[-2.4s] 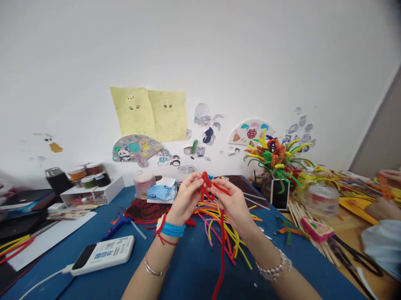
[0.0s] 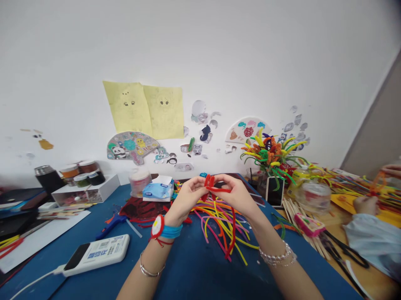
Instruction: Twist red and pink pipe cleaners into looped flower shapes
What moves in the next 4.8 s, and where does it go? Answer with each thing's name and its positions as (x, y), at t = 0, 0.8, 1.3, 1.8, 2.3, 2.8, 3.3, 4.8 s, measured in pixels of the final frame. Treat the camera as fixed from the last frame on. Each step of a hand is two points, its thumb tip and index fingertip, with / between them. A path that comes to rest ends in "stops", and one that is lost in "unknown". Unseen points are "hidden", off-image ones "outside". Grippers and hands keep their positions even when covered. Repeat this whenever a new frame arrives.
red pipe cleaner looped piece: (210, 184) (203, 185) (206, 181) (211, 182) (217, 184) (215, 186) (201, 189) (196, 190)
left hand: (211, 189)/(211, 184) (198, 186)/(200, 189) (196, 183)/(204, 178) (209, 185)/(209, 186) (208, 183)/(210, 195) (213, 189)/(217, 185) (202, 180)/(204, 182) (196, 177)/(199, 178)
right hand: (213, 189)/(211, 182) (211, 192)/(209, 185) (214, 187)/(212, 183) (219, 178)/(217, 177) (225, 174)/(217, 175) (217, 184)/(212, 187) (211, 187)/(207, 184) (198, 195)/(202, 197)

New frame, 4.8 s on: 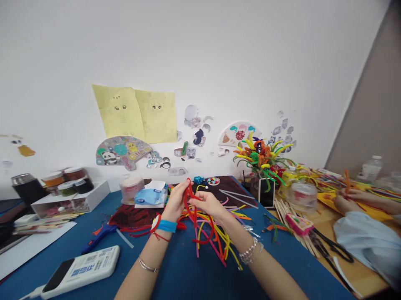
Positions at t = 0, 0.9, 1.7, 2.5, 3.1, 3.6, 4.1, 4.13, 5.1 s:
red pipe cleaner looped piece: (189, 195) (193, 198) (186, 200) (178, 184) (178, 193) (181, 191) stops
right hand: (191, 200)/(196, 203) (194, 200)/(195, 203) (188, 199)/(188, 209) (190, 193)/(190, 202) (190, 206)/(192, 214) (196, 201)/(196, 212) (214, 179)/(210, 184) (214, 179)/(211, 184) (190, 202)/(185, 203)

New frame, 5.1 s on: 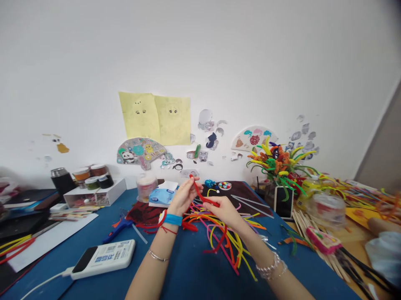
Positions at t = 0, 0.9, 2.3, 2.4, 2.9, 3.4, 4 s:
red pipe cleaner looped piece: (197, 190) (196, 192) (218, 193) (220, 197) (211, 198) (207, 207) (213, 195)
left hand: (194, 179)/(199, 179) (195, 182)/(199, 181) (216, 192)/(216, 186) (221, 195)/(221, 191) (208, 186)/(209, 192) (199, 182)/(198, 189) (199, 186)/(212, 179)
right hand: (205, 203)/(200, 204) (216, 207)/(204, 202) (218, 192)/(214, 186) (221, 189)/(217, 187) (222, 200)/(212, 195) (215, 206)/(205, 201) (209, 196)/(207, 191)

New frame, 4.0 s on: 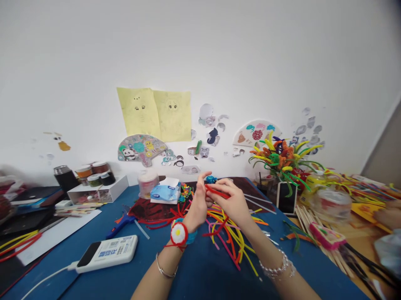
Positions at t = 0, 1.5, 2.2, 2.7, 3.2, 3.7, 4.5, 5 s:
red pipe cleaner looped piece: (213, 192) (212, 185) (209, 185) (214, 185) (211, 184) (220, 186) (218, 181) (206, 173)
left hand: (199, 182)/(212, 175) (212, 181)/(217, 185) (208, 186)/(212, 185) (216, 186)/(218, 184) (214, 187)/(218, 190) (221, 190)/(223, 188) (215, 182)/(215, 189) (204, 175)/(209, 175)
right hand: (210, 193)/(207, 188) (228, 180)/(221, 180) (223, 192)/(214, 188) (225, 186)/(217, 183) (224, 188)/(219, 188) (226, 186)/(223, 186) (225, 185)/(220, 193) (223, 189)/(219, 197)

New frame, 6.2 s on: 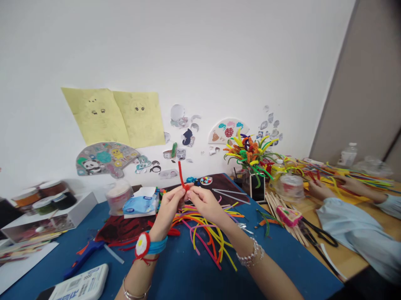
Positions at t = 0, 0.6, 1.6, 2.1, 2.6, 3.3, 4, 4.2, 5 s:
red pipe cleaner looped piece: (186, 187) (186, 186) (195, 210) (202, 207) (196, 209) (196, 209) (199, 205) (199, 203) (189, 197)
left hand: (185, 190)/(192, 185) (184, 189)/(189, 188) (195, 207)/(197, 213) (201, 208)/(202, 214) unknown
right hand: (189, 192)/(185, 200) (194, 190)/(189, 195) (203, 210)/(203, 216) (205, 206)/(203, 211) (202, 210)/(201, 213) (205, 206)/(198, 203) (206, 202)/(200, 201) (206, 202)/(201, 198) (211, 197)/(208, 197)

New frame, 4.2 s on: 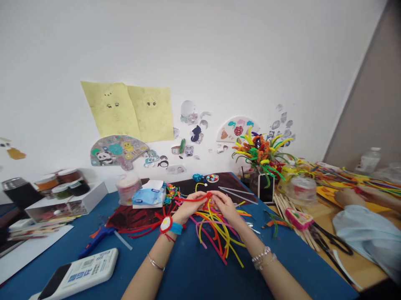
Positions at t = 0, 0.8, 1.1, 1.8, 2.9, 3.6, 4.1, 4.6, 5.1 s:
red pipe cleaner looped piece: (207, 197) (197, 191) (198, 193) (203, 197) (197, 194) (202, 195) (207, 192) (207, 193) (255, 178)
left hand: (209, 199)/(210, 199) (195, 189)/(195, 194) (197, 191)/(197, 195) (203, 195)/(205, 197) (199, 191)/(199, 195) (201, 189)/(207, 199) (207, 194)/(209, 200) (209, 196)/(210, 201) (213, 203)/(213, 195)
right hand: (214, 197)/(209, 193) (219, 193)/(216, 193) (222, 192)/(216, 192) (215, 196)/(211, 194) (218, 194)/(214, 193) (217, 194)/(213, 192) (211, 199)/(208, 199) (215, 197)/(211, 200) (262, 181)/(261, 180)

